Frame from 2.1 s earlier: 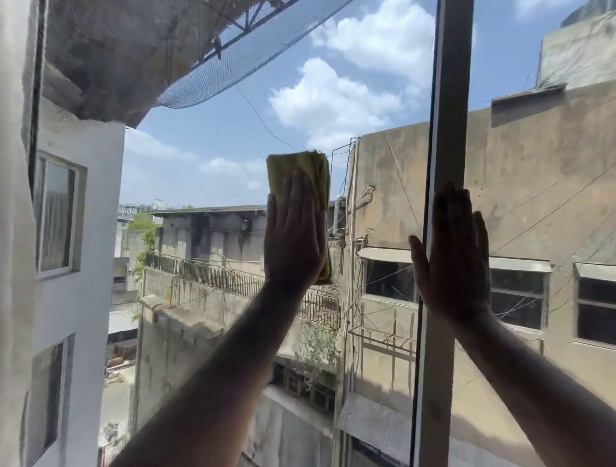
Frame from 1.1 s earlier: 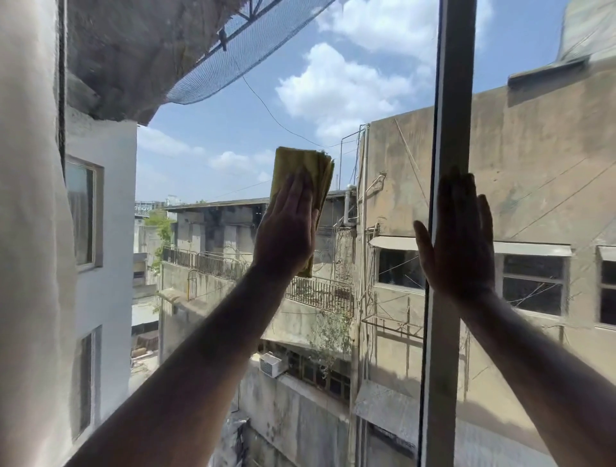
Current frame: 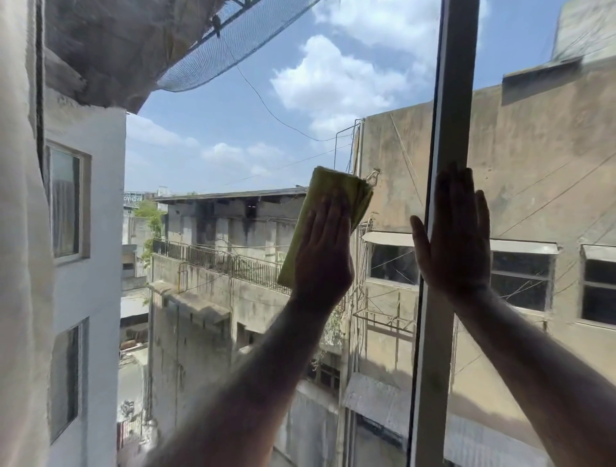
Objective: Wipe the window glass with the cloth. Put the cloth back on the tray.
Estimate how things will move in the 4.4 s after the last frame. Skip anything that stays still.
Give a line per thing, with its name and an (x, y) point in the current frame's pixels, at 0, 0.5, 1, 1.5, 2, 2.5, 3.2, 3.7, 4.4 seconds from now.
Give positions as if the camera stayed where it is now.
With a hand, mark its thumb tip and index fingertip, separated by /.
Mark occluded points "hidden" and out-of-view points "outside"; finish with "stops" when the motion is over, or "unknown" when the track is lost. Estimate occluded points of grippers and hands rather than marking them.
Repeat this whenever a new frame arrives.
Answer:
folded green cloth: (324, 228) (361, 199) (265, 177) (223, 222) (330, 231) (336, 241) (329, 231) (291, 454) outside
left hand: (333, 238)/(339, 202) (378, 195)/(365, 165) (286, 166)/(258, 145) (243, 214)/(220, 192) (370, 245)/(346, 205) (312, 226)/(319, 196) (305, 209)/(300, 202) (236, 453)/(242, 441) outside
right hand: (422, 213)/(455, 171) (430, 217)/(452, 173) (435, 221)/(453, 172) (438, 223)/(453, 172) (438, 223)/(454, 172) (435, 225)/(452, 173) (346, 282)/(392, 215) (355, 453)/(349, 433) outside

